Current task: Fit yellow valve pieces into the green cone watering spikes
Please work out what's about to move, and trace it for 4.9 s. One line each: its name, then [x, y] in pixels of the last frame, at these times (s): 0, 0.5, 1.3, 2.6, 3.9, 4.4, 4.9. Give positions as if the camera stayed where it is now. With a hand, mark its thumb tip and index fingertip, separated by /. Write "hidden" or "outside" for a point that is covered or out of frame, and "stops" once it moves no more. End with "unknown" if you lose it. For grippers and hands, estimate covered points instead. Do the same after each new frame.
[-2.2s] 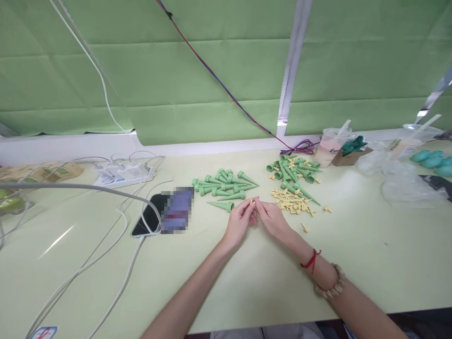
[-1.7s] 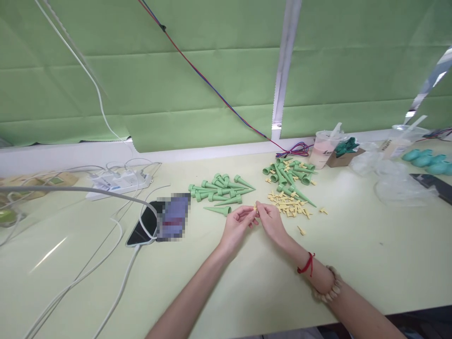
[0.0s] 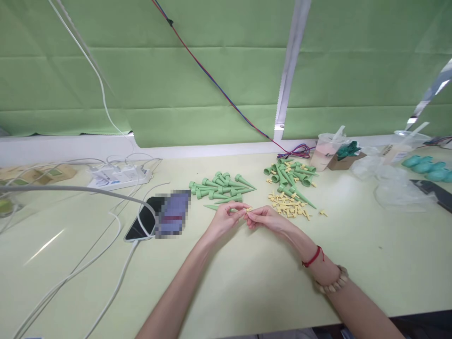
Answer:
left hand: [250, 210]/[251, 208] [251, 208]/[251, 195] [252, 209]/[251, 222] [250, 205]/[249, 221] [258, 210]/[246, 227] [256, 211]/[252, 228] [260, 215]/[252, 233]
right hand: [249, 214]/[244, 221] [251, 211]/[255, 216] [255, 203]/[263, 218] [258, 201]/[267, 215] [258, 209]/[265, 226] [257, 205]/[261, 225] [251, 218]/[271, 221]

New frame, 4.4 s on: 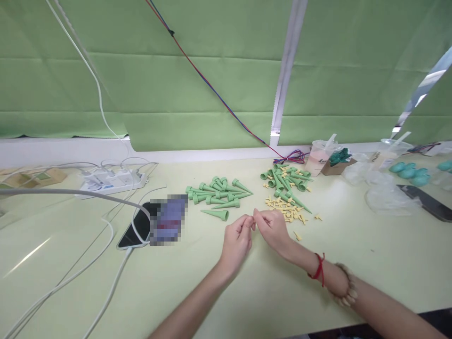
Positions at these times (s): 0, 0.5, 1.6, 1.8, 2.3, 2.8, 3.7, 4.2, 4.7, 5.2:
small yellow valve piece: hidden hidden [261, 220] [279, 196] hidden hidden hidden hidden hidden hidden
green cone watering spike: hidden hidden hidden hidden hidden [289, 198] [253, 225] [250, 239] [238, 225] [233, 221]
small yellow valve piece: hidden hidden hidden hidden hidden hidden hidden [254, 232] [249, 227] [244, 223]
left hand: [254, 216]/[251, 233] [259, 219]/[251, 238] [230, 204]/[234, 208] [229, 204]/[233, 208] [239, 212]/[242, 213] [239, 212]/[242, 212] [257, 219]/[260, 219] [253, 217]/[251, 217] [246, 214]/[245, 221] [239, 210]/[242, 221]
right hand: [255, 210]/[259, 230] [250, 223]/[269, 226] [261, 210]/[267, 220] [278, 191]/[283, 203] [285, 200]/[294, 210] [295, 199]/[296, 198] [255, 208]/[264, 222] [251, 214]/[255, 239] [250, 219]/[253, 242] [247, 220]/[250, 227]

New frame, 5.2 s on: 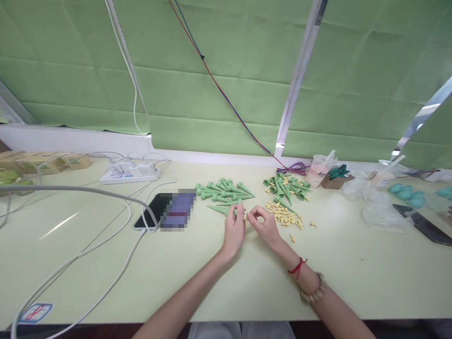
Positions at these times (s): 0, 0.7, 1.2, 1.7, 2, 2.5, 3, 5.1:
green cone watering spike: [237, 214] [234, 212] [236, 211] [238, 225] [241, 222] [239, 224] [240, 225] [245, 228]
left hand: [242, 204]/[243, 215] [241, 203]/[242, 210] [244, 205]/[243, 210] [250, 205]/[242, 201] [249, 206]/[240, 198] [247, 206]/[238, 200] [248, 208]/[238, 202] [250, 207]/[252, 210]
right hand: [248, 214]/[250, 221] [246, 220]/[243, 216] [247, 218]/[245, 216] [249, 215]/[252, 221] [250, 212]/[251, 219] [250, 217]/[248, 217] [250, 219]/[247, 214] [252, 220]/[250, 221]

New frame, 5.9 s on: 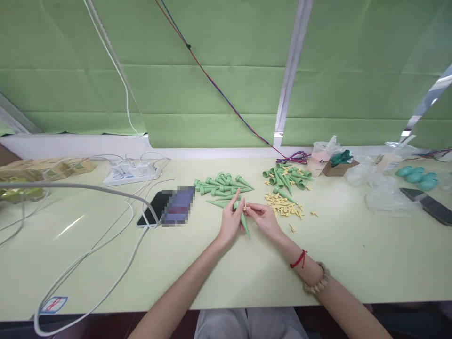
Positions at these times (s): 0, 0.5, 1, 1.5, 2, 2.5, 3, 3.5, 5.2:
green cone watering spike: [242, 217] [240, 217] [241, 219] [243, 213] [242, 207] [238, 209] [235, 206] [235, 205] [239, 204]
left hand: [246, 200]/[239, 190] [244, 199]/[242, 192] [248, 203]/[247, 198] [244, 198]/[248, 202] [247, 199]/[249, 207] [247, 205]/[246, 202] [241, 201]/[241, 202] [242, 200]/[243, 202] [243, 198]/[244, 201]

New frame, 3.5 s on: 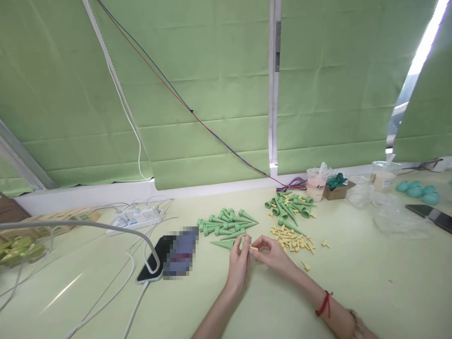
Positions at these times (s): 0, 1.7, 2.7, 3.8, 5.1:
right hand: [251, 249]/[254, 251] [252, 249]/[251, 249] [253, 249]/[254, 249] [252, 249]/[247, 261] [252, 257]/[261, 257]

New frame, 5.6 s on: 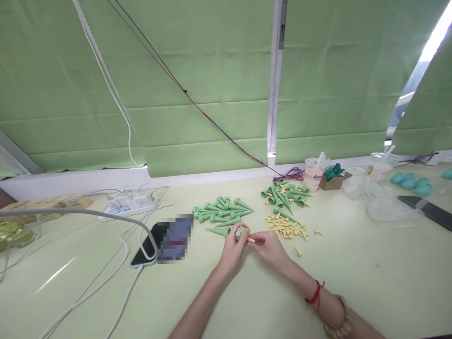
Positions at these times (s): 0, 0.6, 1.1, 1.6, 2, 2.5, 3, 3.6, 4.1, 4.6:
right hand: [246, 243]/[246, 248] [248, 241]/[248, 240] [246, 240]/[246, 232] [249, 244]/[245, 236] [248, 243]/[250, 240] [246, 236]/[246, 243] [248, 234]/[246, 238] [249, 237]/[246, 231] [250, 237]/[251, 241] [247, 241]/[251, 241]

